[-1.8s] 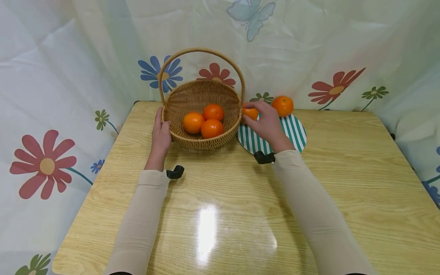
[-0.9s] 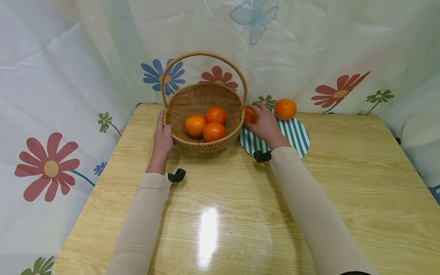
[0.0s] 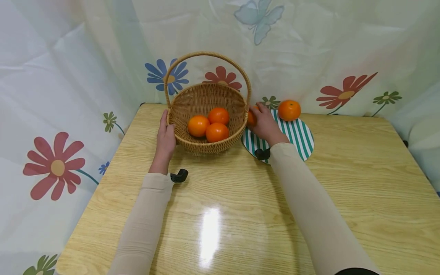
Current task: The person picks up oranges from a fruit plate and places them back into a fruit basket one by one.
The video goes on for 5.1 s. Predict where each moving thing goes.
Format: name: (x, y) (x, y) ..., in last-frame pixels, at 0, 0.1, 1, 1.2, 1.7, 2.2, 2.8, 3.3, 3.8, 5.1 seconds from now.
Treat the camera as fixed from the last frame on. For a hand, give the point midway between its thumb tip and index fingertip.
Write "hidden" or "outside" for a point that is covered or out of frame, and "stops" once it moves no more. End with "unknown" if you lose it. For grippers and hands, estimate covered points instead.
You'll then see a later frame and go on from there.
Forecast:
orange: (254, 117) (254, 117) (257, 116) (258, 116) (259, 116) (260, 115) (263, 113) (262, 110) (248, 113) (229, 116)
right hand: (259, 116) (259, 116) (266, 116) (266, 115) (268, 116) (270, 115) (273, 114) (272, 111) (259, 114) (237, 117)

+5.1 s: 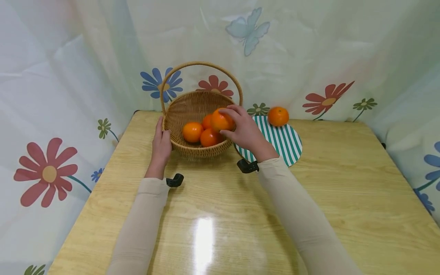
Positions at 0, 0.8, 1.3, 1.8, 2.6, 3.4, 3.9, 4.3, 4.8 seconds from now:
right hand: (230, 122) (228, 121) (228, 121) (229, 121) (230, 124) (239, 120) (246, 118) (253, 117) (262, 115)

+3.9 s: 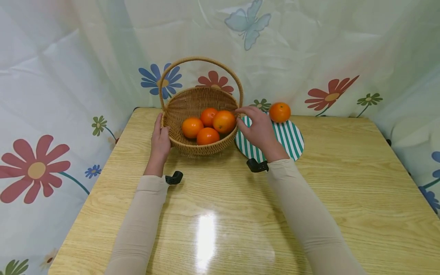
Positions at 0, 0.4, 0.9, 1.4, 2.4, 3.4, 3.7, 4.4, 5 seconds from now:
right hand: (247, 115) (254, 114) (263, 111) (272, 108) (281, 107) (283, 108) (284, 109) (283, 114) (281, 117)

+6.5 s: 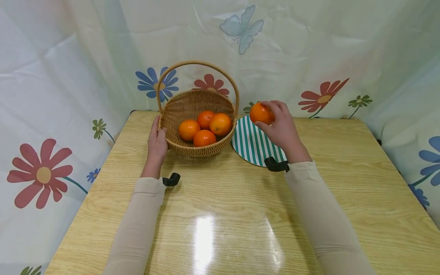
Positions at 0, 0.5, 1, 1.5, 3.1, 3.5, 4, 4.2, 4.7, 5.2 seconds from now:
orange: (262, 114) (258, 113) (254, 113) (248, 114) (221, 119) (215, 122) (209, 125) (207, 126) (198, 131) (189, 133)
right hand: (268, 113) (265, 112) (260, 113) (253, 114) (227, 120) (220, 123) (214, 127) (212, 128) (205, 131) (195, 135)

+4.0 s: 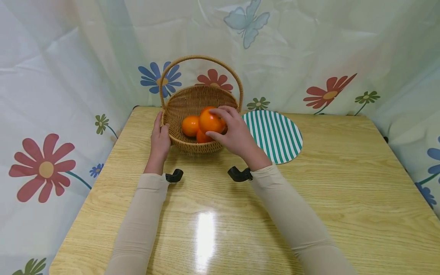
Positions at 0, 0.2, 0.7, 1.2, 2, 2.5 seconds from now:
orange: (212, 121) (210, 122) (201, 127) (191, 130) (184, 133) (184, 133)
right hand: (218, 123) (216, 124) (208, 128) (198, 131) (192, 134) unknown

